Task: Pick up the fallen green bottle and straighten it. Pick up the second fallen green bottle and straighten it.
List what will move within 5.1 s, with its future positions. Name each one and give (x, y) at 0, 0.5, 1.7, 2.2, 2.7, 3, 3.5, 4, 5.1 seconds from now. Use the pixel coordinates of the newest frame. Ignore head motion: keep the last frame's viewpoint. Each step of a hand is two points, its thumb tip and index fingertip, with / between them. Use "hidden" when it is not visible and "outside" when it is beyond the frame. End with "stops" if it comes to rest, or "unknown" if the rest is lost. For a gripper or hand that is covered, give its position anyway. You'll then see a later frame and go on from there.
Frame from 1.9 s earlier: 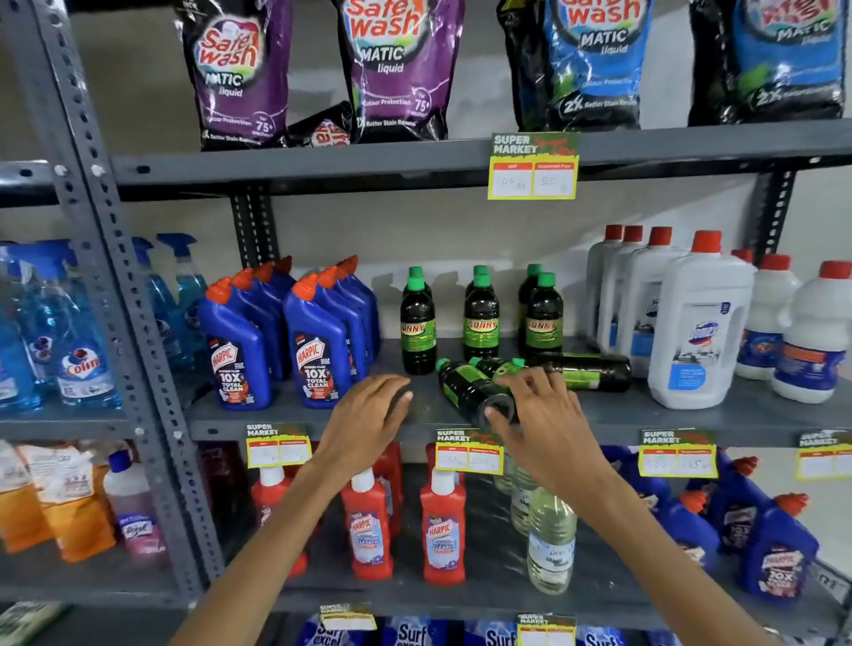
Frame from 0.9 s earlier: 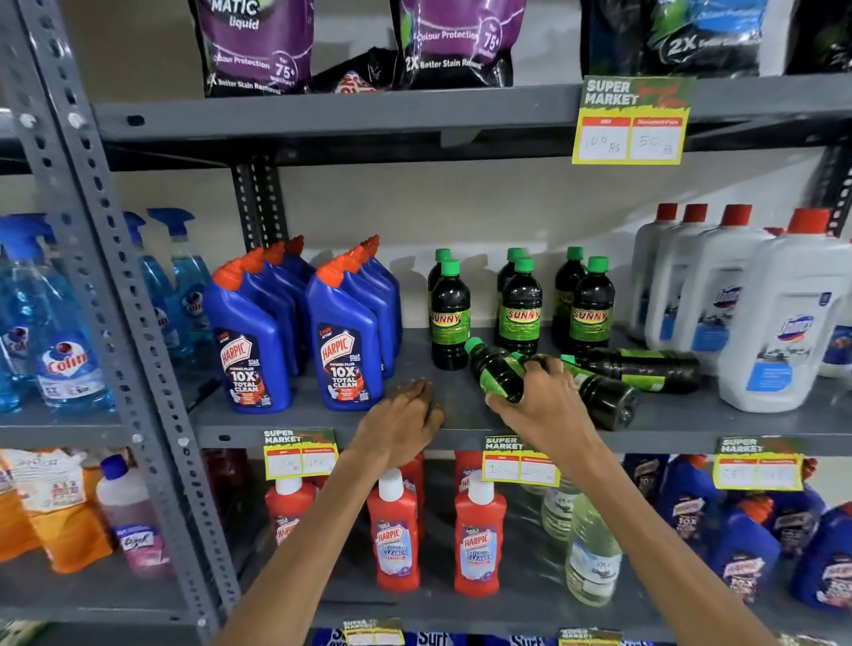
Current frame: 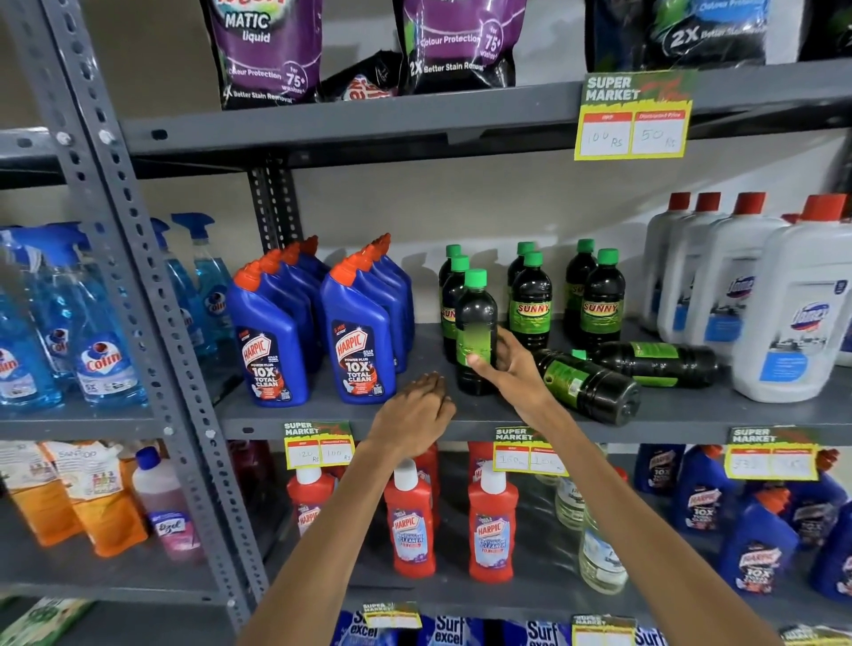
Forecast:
dark Sunny bottle with green cap: (584, 385) (584, 385) (584, 385) (580, 379) (586, 369) (573, 322) (549, 331) stops
right hand: (471, 366)/(482, 335) (465, 366)/(482, 337) (459, 377)/(466, 359) (549, 396)/(587, 351) (553, 383)/(589, 376) (548, 334)/(561, 325) (535, 347)/(538, 331) (535, 314)/(545, 296) (628, 395)/(635, 364)

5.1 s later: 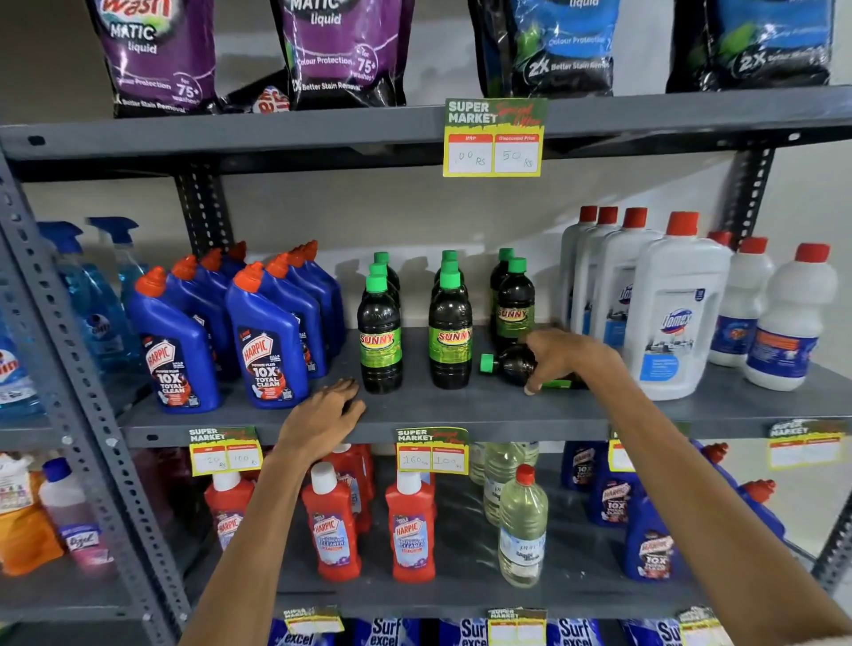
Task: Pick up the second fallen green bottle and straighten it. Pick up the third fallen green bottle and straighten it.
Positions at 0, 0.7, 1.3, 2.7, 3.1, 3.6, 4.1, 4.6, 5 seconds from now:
dark Sunny bottle with green cap: (543, 368) (546, 323) (522, 332) stops
left hand: (360, 399)/(357, 379) (361, 399)/(358, 381) (362, 399)/(357, 378) (361, 399)/(358, 377) (361, 399)/(364, 372) (477, 370)/(431, 354) (468, 374)/(445, 357) stops
right hand: (526, 395)/(534, 366) (543, 309)/(540, 310) (515, 314)/(530, 302) (523, 312)/(522, 305) (530, 330)/(540, 316) (507, 374)/(528, 345) (514, 378)/(526, 352) stops

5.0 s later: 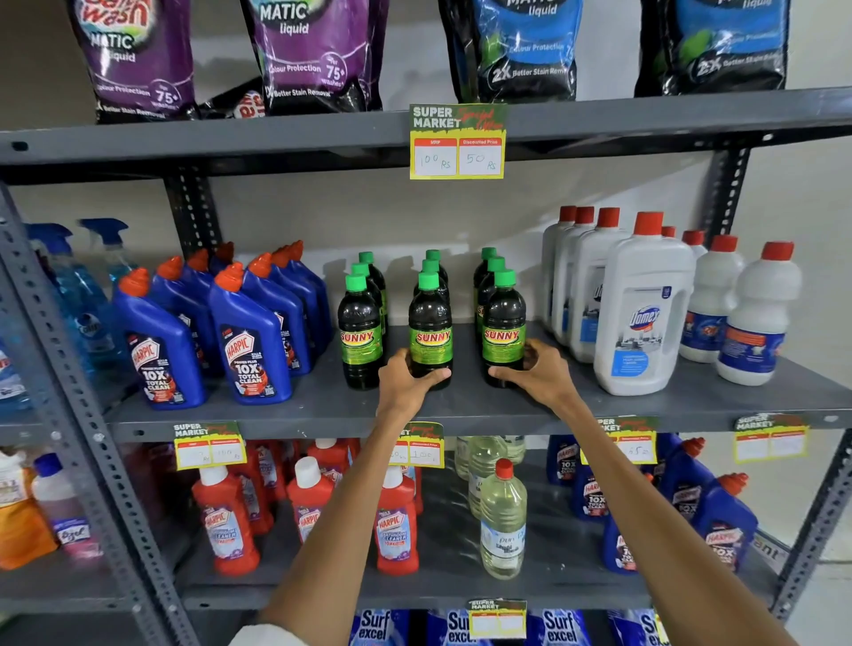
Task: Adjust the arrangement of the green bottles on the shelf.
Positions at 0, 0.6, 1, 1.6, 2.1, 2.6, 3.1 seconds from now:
left hand: (449, 373)/(426, 357) (450, 373)/(425, 358) (416, 379)/(391, 360) (373, 388)/(360, 361) (370, 390)/(357, 365) stops
right hand: (490, 373)/(506, 350) (489, 373)/(510, 346) (486, 376)/(499, 362) (417, 380)/(440, 363) stops

